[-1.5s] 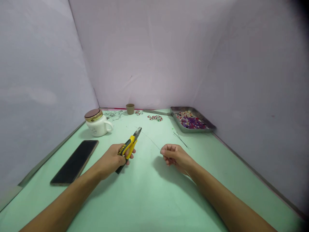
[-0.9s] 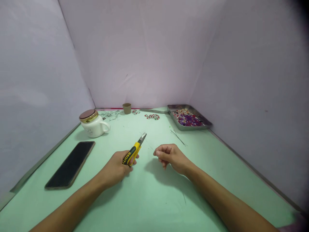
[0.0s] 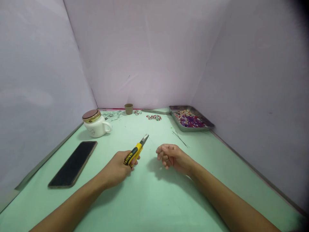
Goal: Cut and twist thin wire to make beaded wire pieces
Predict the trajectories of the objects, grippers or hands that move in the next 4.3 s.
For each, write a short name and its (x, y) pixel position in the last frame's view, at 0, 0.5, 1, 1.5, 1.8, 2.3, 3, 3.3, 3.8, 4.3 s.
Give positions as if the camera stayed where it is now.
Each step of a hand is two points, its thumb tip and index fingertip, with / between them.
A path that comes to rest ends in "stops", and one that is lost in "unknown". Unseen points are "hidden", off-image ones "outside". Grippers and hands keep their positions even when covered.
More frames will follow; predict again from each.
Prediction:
yellow and black pliers: (137, 150) (141, 153) (142, 154) (143, 154) (141, 153) (144, 158) (131, 145) (146, 159) (143, 154) (144, 157)
long thin wire: (169, 159) (176, 163) (178, 171) (181, 172) (180, 170) (181, 173) (180, 174) (181, 176) (180, 172) (176, 166)
left hand: (129, 172)/(137, 165) (130, 177)/(137, 169) (129, 176)/(137, 169) (129, 178)/(135, 170) (129, 173)/(137, 165) (132, 183)/(139, 173) (123, 166)/(127, 157) (135, 185)/(142, 175) (129, 179)/(135, 170) (130, 182)/(136, 171)
right hand: (160, 149)/(159, 154) (162, 146)/(165, 149) (160, 148)/(163, 152) (161, 149)/(163, 153) stops

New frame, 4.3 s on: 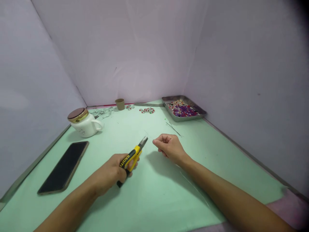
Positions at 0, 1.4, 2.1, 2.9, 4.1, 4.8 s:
yellow and black pliers: (135, 153) (133, 151) (134, 151) (136, 154) (131, 148) (131, 149)
long thin wire: (169, 157) (167, 151) (163, 153) (161, 152) (155, 150) (154, 148)
left hand: (122, 179)/(128, 168) (123, 175)/(129, 165) (124, 175)/(132, 167) (125, 179)/(132, 170) (121, 173)/(129, 165) (125, 172)/(132, 165)

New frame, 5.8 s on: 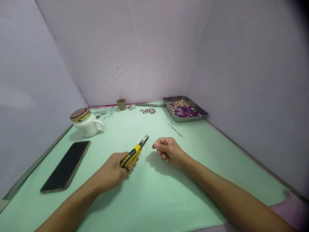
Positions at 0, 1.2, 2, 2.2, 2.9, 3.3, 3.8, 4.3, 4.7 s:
yellow and black pliers: (135, 151) (136, 153) (137, 155) (138, 155) (136, 154) (132, 152) (133, 152) (121, 147) (121, 149)
long thin wire: (154, 144) (151, 142) (150, 144) (150, 142) (147, 141) (145, 138) (145, 139) (136, 139) (137, 139)
left hand: (126, 174)/(133, 167) (123, 179)/(129, 171) (122, 180)/(130, 172) (122, 180)/(131, 172) (122, 178)/(132, 171) (120, 176)/(126, 167) (121, 175)/(130, 169) (112, 167)/(120, 161) (111, 168)/(120, 162)

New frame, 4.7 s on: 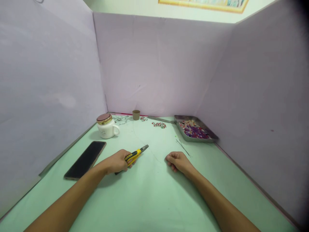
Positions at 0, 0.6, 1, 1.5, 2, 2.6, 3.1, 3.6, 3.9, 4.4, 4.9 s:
yellow and black pliers: (136, 154) (142, 160) (129, 147) (133, 148) (142, 156) (139, 153) (145, 160) (141, 154) (141, 154) (137, 150) (143, 159)
long thin wire: (149, 148) (155, 152) (153, 151) (154, 158) (157, 156) (158, 158) (158, 155) (162, 152) (162, 152) (160, 154) (164, 161)
left hand: (126, 169)/(133, 166) (131, 176)/(138, 173) (125, 162)/(133, 157) (126, 164)/(134, 159) (134, 174)/(142, 169) (130, 170)/(138, 165) (135, 178)/(141, 173) (133, 172)/(136, 165) (133, 172)/(137, 165) (130, 166)/(136, 160) (131, 177)/(141, 171)
right hand: (167, 157)/(168, 160) (159, 158)/(161, 163) (160, 159)/(163, 164) (159, 165)/(157, 165) (158, 158)/(160, 161) (159, 159)/(160, 162) (158, 157)/(158, 161) (163, 153)/(162, 157) (164, 156)/(162, 158) (163, 156)/(160, 161) (170, 151)/(165, 158)

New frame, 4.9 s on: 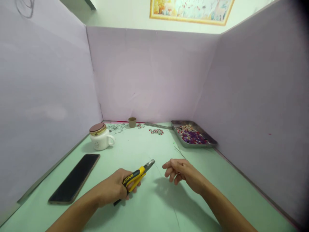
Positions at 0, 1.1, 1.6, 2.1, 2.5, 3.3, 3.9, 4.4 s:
yellow and black pliers: (139, 174) (142, 174) (134, 165) (144, 176) (143, 174) (144, 177) (140, 173) (143, 175)
long thin wire: (161, 176) (166, 174) (171, 177) (173, 182) (175, 188) (177, 194) stops
left hand: (125, 198)/(137, 190) (131, 197)/(140, 191) (124, 188)/(130, 176) (130, 204)/(138, 192) (131, 199)/(139, 192) (131, 204)/(136, 192) (129, 197)/(135, 186) (131, 202)/(137, 189)
right hand: (168, 163)/(163, 171) (160, 167)/(162, 172) (165, 166)/(166, 170) (163, 169)/(163, 174) stops

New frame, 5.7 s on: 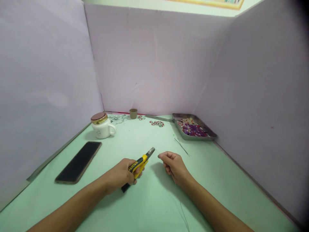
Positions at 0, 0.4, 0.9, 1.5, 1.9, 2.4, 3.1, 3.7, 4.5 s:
yellow and black pliers: (142, 161) (140, 159) (132, 150) (134, 155) (135, 156) (134, 153) (141, 160) (128, 146) (144, 161)
long thin wire: (174, 182) (171, 181) (171, 175) (171, 170) (169, 170) (167, 168) (169, 167) (166, 164) (167, 164)
left hand: (131, 183)/(135, 174) (130, 179)/(135, 173) (125, 169)/(132, 162) (129, 174)/(130, 166) (128, 176)/(131, 168) (126, 171)/(131, 166) (130, 181)/(134, 173) (123, 165)/(130, 157) (129, 183)/(137, 176)

